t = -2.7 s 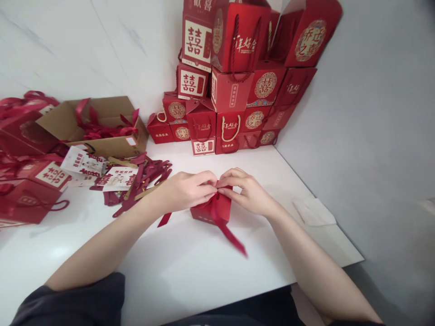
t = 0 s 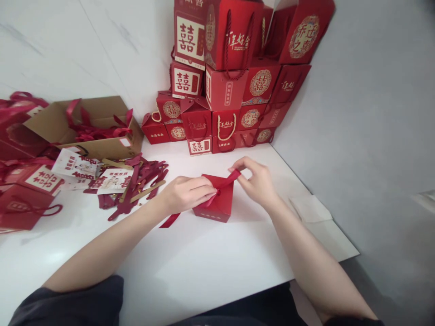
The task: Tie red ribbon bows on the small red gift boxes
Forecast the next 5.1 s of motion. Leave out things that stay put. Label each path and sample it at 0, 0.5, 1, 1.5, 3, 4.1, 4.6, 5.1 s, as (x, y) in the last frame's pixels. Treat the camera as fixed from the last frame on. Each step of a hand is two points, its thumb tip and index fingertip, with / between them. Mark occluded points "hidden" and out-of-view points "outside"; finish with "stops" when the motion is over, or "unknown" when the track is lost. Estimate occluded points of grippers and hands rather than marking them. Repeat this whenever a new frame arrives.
red satin ribbon: (221, 185) (222, 185) (222, 187) (218, 188) (215, 195) stops
left hand: (212, 193)/(217, 192) (212, 193)/(216, 191) (209, 193)/(215, 193) (209, 191)/(212, 181) (186, 200)/(192, 205) (209, 196)/(211, 198) (214, 195)/(217, 192) (213, 199)/(217, 188)
right hand: (236, 172)/(234, 173) (234, 178)/(224, 183) (229, 184)/(223, 178) (229, 185)/(228, 178) (234, 194)/(243, 199) (230, 195)/(240, 199) (229, 195)/(239, 199) (234, 195)/(228, 194)

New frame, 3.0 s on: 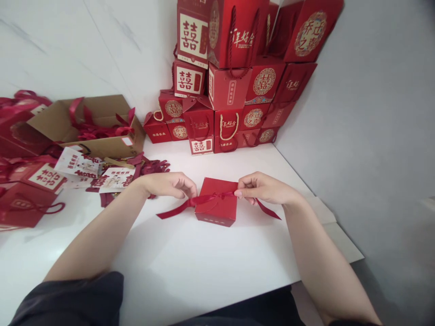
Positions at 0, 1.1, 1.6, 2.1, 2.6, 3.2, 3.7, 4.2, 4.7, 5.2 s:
left hand: (187, 200)/(193, 206) (211, 196)/(213, 198) (216, 196)/(219, 192) (215, 199)/(219, 188) (216, 197)/(215, 195) (214, 195)/(217, 189) (213, 194)/(215, 188) (213, 198)/(217, 187) (213, 195)/(216, 189) (216, 192)/(208, 185)
right hand: (236, 194)/(245, 200) (232, 196)/(243, 200) (231, 195)/(242, 200) (237, 196)/(231, 195) (218, 194)/(210, 188) (228, 189)/(228, 190) (230, 193)/(241, 198) (224, 194)/(215, 190) (216, 190)/(204, 185) (219, 181)/(220, 184)

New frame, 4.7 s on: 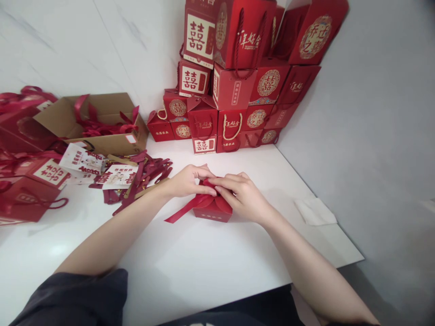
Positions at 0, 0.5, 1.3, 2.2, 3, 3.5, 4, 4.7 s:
red satin ribbon: (213, 190) (218, 189) (212, 191) (218, 186) (226, 194) (226, 195) (222, 194) (221, 193)
left hand: (216, 193)/(219, 188) (219, 190)/(212, 183) (216, 180)/(213, 184) (214, 189)/(219, 187) (217, 191)/(220, 196) (217, 191)/(219, 196) (217, 193)/(207, 188) (207, 191)/(202, 194)
right hand: (219, 188)/(208, 183) (223, 179)/(223, 182) (222, 187)/(218, 190) (223, 190)/(223, 191) (225, 190)/(224, 192) (223, 188)/(221, 190) (223, 192)/(223, 194) (233, 190)/(238, 195)

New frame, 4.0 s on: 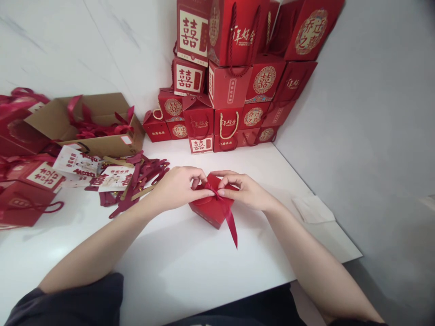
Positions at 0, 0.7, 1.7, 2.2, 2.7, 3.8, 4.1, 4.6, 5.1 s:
small red gift box: (213, 203) (214, 202) (216, 197) (217, 197) (217, 197) (215, 195) (217, 198) (216, 197) (217, 194)
red satin ribbon: (218, 195) (217, 194) (217, 189) (218, 189) (217, 188) (217, 186) (218, 189) (219, 187) (219, 186)
left hand: (213, 194)/(203, 189) (203, 192)/(198, 195) (196, 189)/(205, 194) (199, 186)/(210, 186) (208, 181)/(198, 190) (210, 180)/(194, 189) (211, 184)/(196, 189) (208, 181)/(196, 191) (206, 182)/(198, 189)
right hand: (219, 192)/(220, 195) (230, 190)/(235, 195) (231, 190)/(234, 190) (230, 189)/(230, 191) (228, 184)/(230, 193) (233, 178)/(232, 185) (240, 170)/(244, 195) (237, 193)/(245, 200) (247, 163)/(241, 199)

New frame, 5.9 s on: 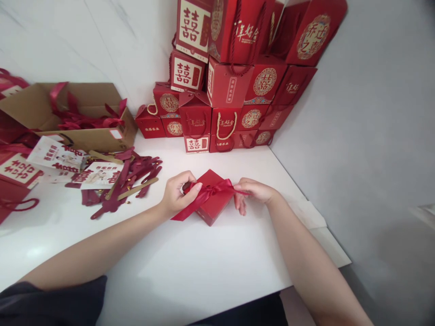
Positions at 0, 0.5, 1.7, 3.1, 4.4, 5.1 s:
red satin ribbon: (213, 189) (214, 188) (214, 185) (213, 185) (213, 181) (213, 179)
right hand: (232, 187)/(236, 209) (232, 184)/(236, 205) (232, 180)/(233, 202) (231, 180)/(232, 201) (230, 175)/(227, 178) (230, 175)/(233, 190)

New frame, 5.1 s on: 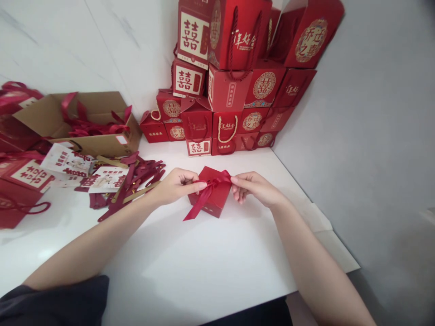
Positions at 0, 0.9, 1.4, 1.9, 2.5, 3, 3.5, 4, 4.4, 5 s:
small red gift box: (211, 192) (210, 193) (213, 200) (209, 199) (206, 190) (208, 191) (213, 205) (213, 205) (208, 202) (205, 192)
red satin ribbon: (215, 182) (212, 184) (218, 192) (215, 190) (212, 187) (213, 188) (215, 197) (216, 196) (214, 193) (212, 189)
left hand: (206, 185)/(199, 193) (205, 178)/(189, 188) (213, 193)/(195, 194) (212, 188)/(190, 191) (210, 187)/(190, 190) (211, 195)/(197, 193) (203, 220)/(198, 200) (204, 219)/(193, 202) (207, 194)/(185, 194) (206, 191)/(188, 193)
right hand: (232, 177)/(235, 193) (235, 191)/(235, 200) (239, 210)/(242, 217) (243, 182)/(240, 177) (194, 215)/(187, 217) (189, 238)/(184, 228) (231, 170)/(222, 186) (225, 178)/(221, 194) (221, 184)/(224, 192) (194, 210)/(190, 213)

